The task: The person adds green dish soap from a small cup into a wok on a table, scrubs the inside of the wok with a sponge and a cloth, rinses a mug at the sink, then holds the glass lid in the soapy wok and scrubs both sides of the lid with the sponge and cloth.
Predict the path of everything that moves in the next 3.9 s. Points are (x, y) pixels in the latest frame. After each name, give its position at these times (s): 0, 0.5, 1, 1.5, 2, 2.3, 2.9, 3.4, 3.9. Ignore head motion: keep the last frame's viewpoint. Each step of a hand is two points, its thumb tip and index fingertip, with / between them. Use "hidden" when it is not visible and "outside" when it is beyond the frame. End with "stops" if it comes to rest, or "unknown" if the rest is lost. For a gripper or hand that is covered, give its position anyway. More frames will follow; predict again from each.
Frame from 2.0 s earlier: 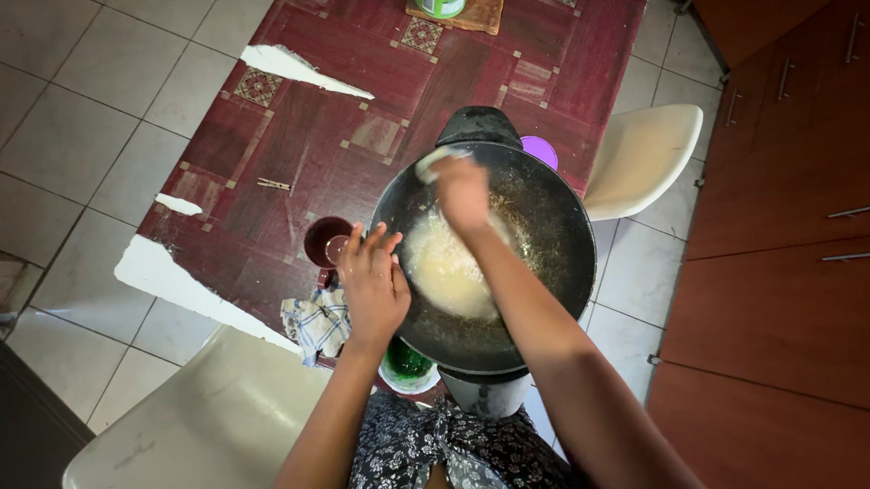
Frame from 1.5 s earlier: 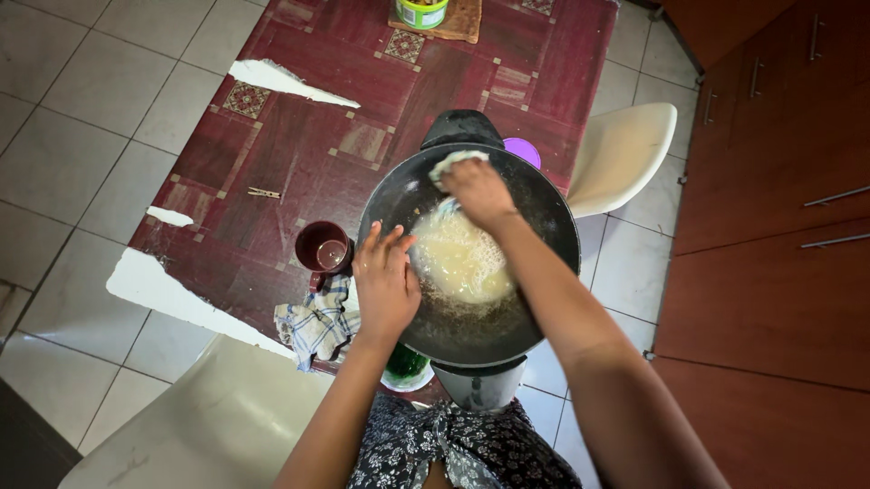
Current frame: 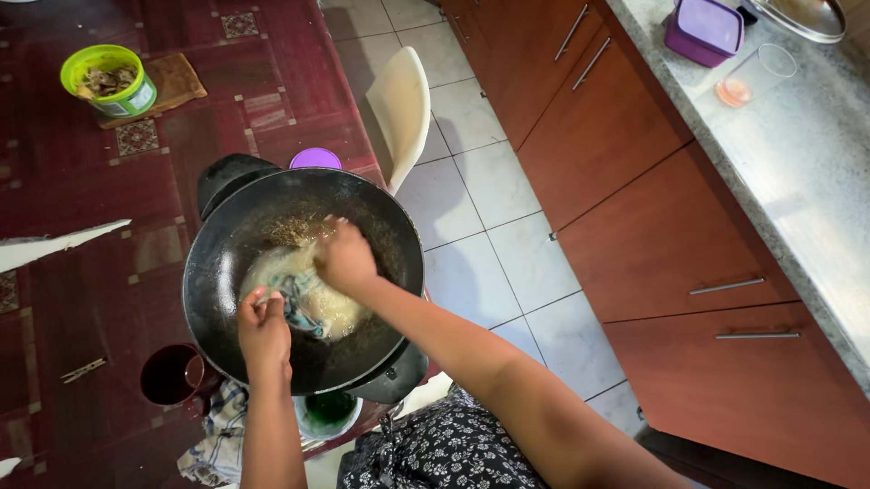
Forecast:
white and teal dishcloth: (298, 296) (290, 320) (324, 212) (213, 305) (321, 212) (355, 297) (325, 328) (317, 227) (328, 236)
left hand: (274, 299)/(266, 294) (266, 320)/(257, 308) (278, 328)/(263, 317) (293, 329)/(258, 323) (288, 328)/(257, 321) (283, 329)/(265, 321) (257, 336)/(248, 319) (261, 335)/(252, 316) (310, 413)/(297, 415)
right hand: (322, 267)/(311, 239) (333, 324)/(304, 325) (352, 213)/(340, 211) (251, 299)/(224, 299) (363, 234)/(350, 216) (375, 318)/(364, 315) (359, 344)/(346, 348) (336, 236)/(322, 219) (334, 224)/(324, 215)

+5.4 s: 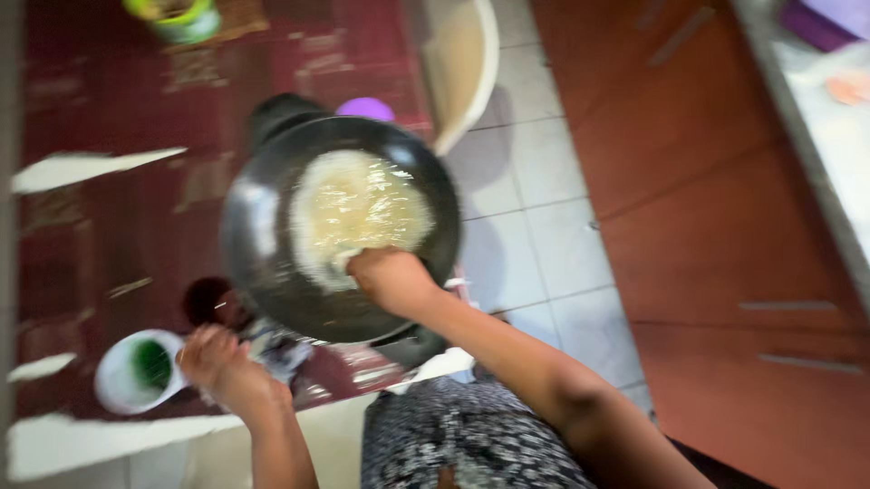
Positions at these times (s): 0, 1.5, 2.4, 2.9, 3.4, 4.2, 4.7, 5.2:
white and teal dishcloth: (348, 265) hidden hidden (401, 237) (401, 237) (384, 252) (378, 210) (230, 148)
white cup of green dish soap: (141, 371) hidden hidden (168, 348) stops
glass wok lid: hidden outside outside (589, 2) (384, 274) (279, 274) (293, 242) (319, 217)
left hand: (217, 344)/(207, 334) outside outside (591, 40)/(519, 40) (394, 337)/(295, 379) (215, 316)/(89, 296) (226, 253)/(135, 201) (252, 226)/(177, 187)
right hand: (367, 280)/(359, 274) outside outside (672, 10)/outside (475, 229)/(441, 234) (402, 261)/(365, 237) (387, 198)/(367, 194) (285, 191)/(254, 171)

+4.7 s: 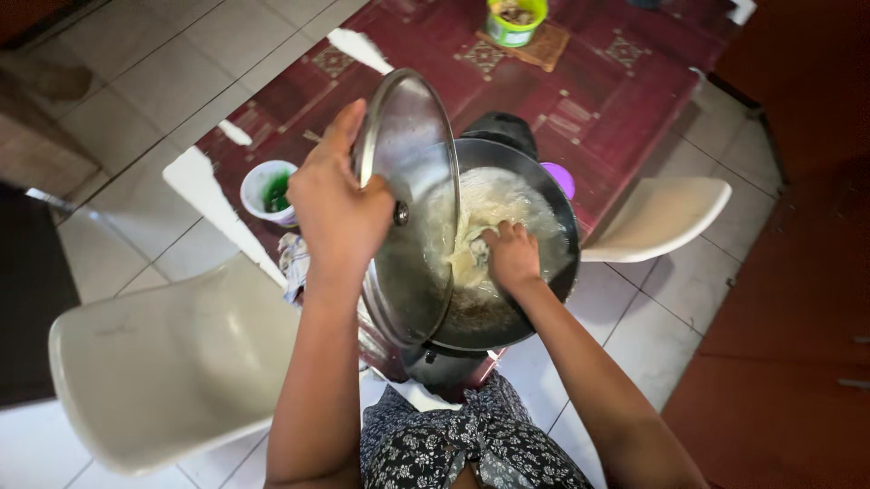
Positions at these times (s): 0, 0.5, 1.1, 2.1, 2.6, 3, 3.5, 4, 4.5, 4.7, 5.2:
white and teal dishcloth: (478, 250) (435, 122) (416, 136) (490, 236) (435, 256) (467, 129) (473, 157) (430, 137) (452, 287) (510, 243) (505, 242)
glass wok lid: (405, 212) (437, 214) (437, 212) (422, 217) (436, 205) (445, 205) (448, 196) (454, 195) (439, 223) stops
left hand: (364, 177)/(355, 101) (395, 177)/(383, 115) (393, 182)/(379, 118) (370, 191)/(354, 121) (389, 178)/(383, 102) (402, 188)/(386, 108) (404, 182)/(392, 106) (425, 154)/(400, 106) (391, 192)/(351, 129) (394, 192)/(365, 128) (362, 190)/(344, 146)
right hand: (493, 249)/(483, 232) (436, 177)/(433, 147) (419, 179)/(419, 156) (507, 268)/(498, 247) (445, 274)/(439, 250) (460, 146)/(458, 125) (465, 177)/(470, 162) (429, 206)/(433, 168) (466, 305)/(459, 297) (503, 270)/(497, 257) (504, 272)/(521, 241)

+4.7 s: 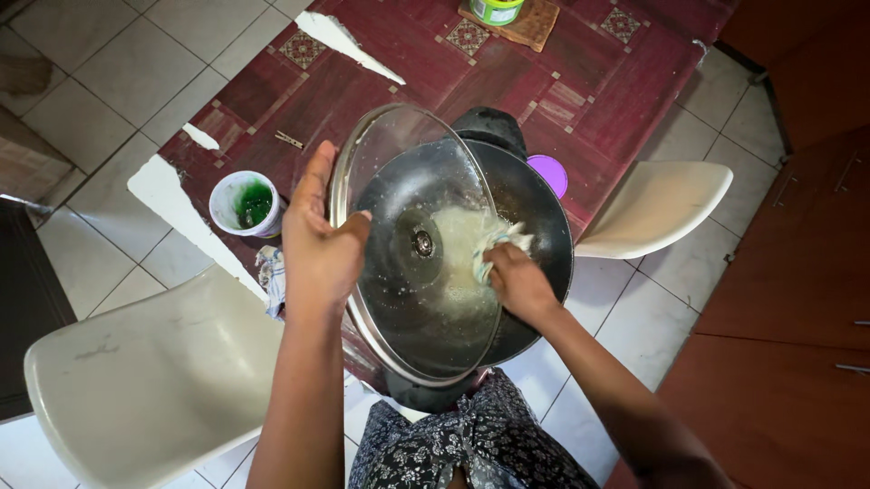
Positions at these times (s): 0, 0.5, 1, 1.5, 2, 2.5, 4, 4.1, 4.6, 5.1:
white and teal dishcloth: (498, 249) (493, 245) (453, 209) (463, 244) (455, 260) (496, 229) (454, 270) (454, 264) (457, 265) (491, 183)
glass wok lid: (417, 243) (412, 244) (380, 225) (392, 229) (458, 205) (462, 208) (437, 207) (434, 204) (459, 208) (448, 209)
left hand: (363, 215)/(326, 145) (329, 214)/(303, 167) (334, 136)/(312, 138) (323, 260)/(296, 214) (380, 257)/(379, 213) (381, 266)/(381, 222) (345, 257)/(340, 211) (342, 256)/(337, 211) (369, 257)/(367, 221) (365, 258)/(361, 221)
right hand: (492, 274)/(484, 261) (493, 274)/(510, 240) (474, 228)/(466, 205) (470, 267)/(465, 254) (457, 286)/(465, 269) (469, 277)/(478, 244) (470, 300)/(460, 281) (460, 290)/(458, 263) (455, 268)/(454, 248) (488, 187)/(494, 170)

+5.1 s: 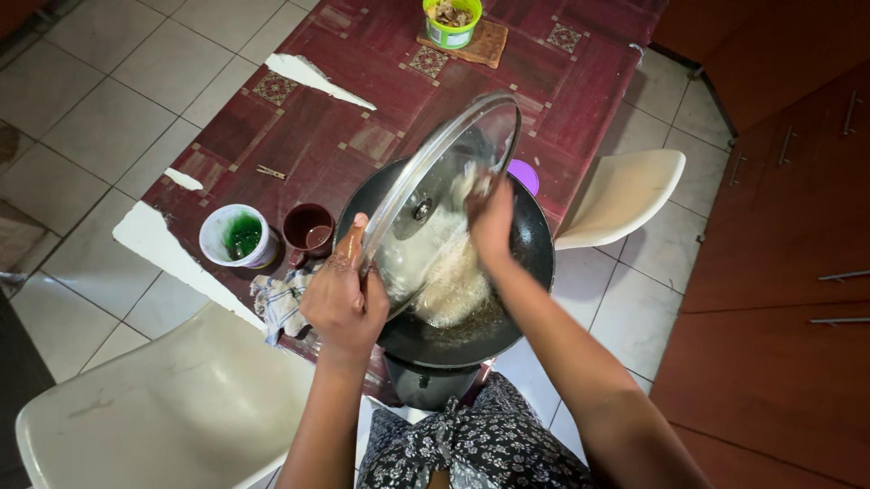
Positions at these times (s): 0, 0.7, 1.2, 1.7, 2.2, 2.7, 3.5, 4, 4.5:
white and teal dishcloth: (470, 187) (462, 160) (464, 237) (459, 266) (408, 188) (396, 214) (435, 142) (485, 174) (435, 122)
glass wok lid: (435, 206) (444, 209) (463, 214) (457, 221) (448, 226) (448, 211) (442, 222) (441, 222) (434, 228)
left hand: (365, 263)/(358, 225) (408, 250)/(378, 219) (393, 277)/(395, 235) (387, 274)/(387, 234) (384, 266)/(378, 222) (382, 264)/(370, 225) (386, 274)/(379, 226) (385, 306)/(373, 271) (390, 256)/(384, 185)
right hand: (468, 192)/(471, 176) (465, 171)/(474, 145) (459, 275)/(455, 256) (466, 271)/(460, 258) (438, 203)/(416, 181) (415, 259)/(407, 247) (449, 177)/(438, 162) (499, 159)/(506, 137) (452, 151)/(451, 141)

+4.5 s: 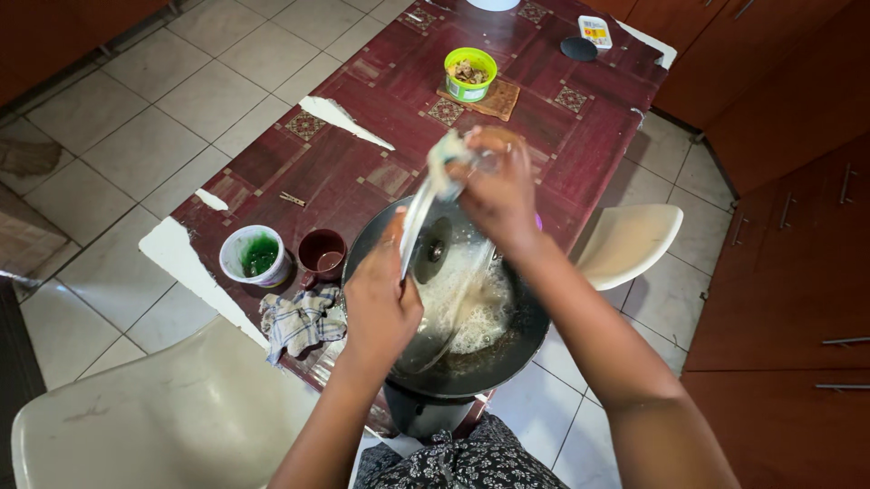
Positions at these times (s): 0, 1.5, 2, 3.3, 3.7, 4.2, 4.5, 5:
white and teal dishcloth: (450, 160) (497, 160) (482, 181) (471, 217) (454, 314) (466, 289) (439, 253) (487, 205)
glass wok lid: (442, 253) (478, 230) (461, 248) (447, 240) (454, 237) (460, 235) (454, 228) (466, 237)
left hand: (400, 276)/(401, 210) (440, 303)/(443, 223) (412, 322)/(417, 248) (416, 331)/(406, 267) (422, 328)/(412, 269) (408, 317)/(413, 255) (404, 306)/(406, 239) (415, 313)/(427, 241)
right hand: (464, 187)/(463, 178) (511, 175)/(508, 163) (505, 167)/(501, 151) (462, 231)/(463, 210) (463, 319)/(460, 298) (472, 284)/(468, 267) (445, 276)/(447, 241) (505, 220)/(484, 198)

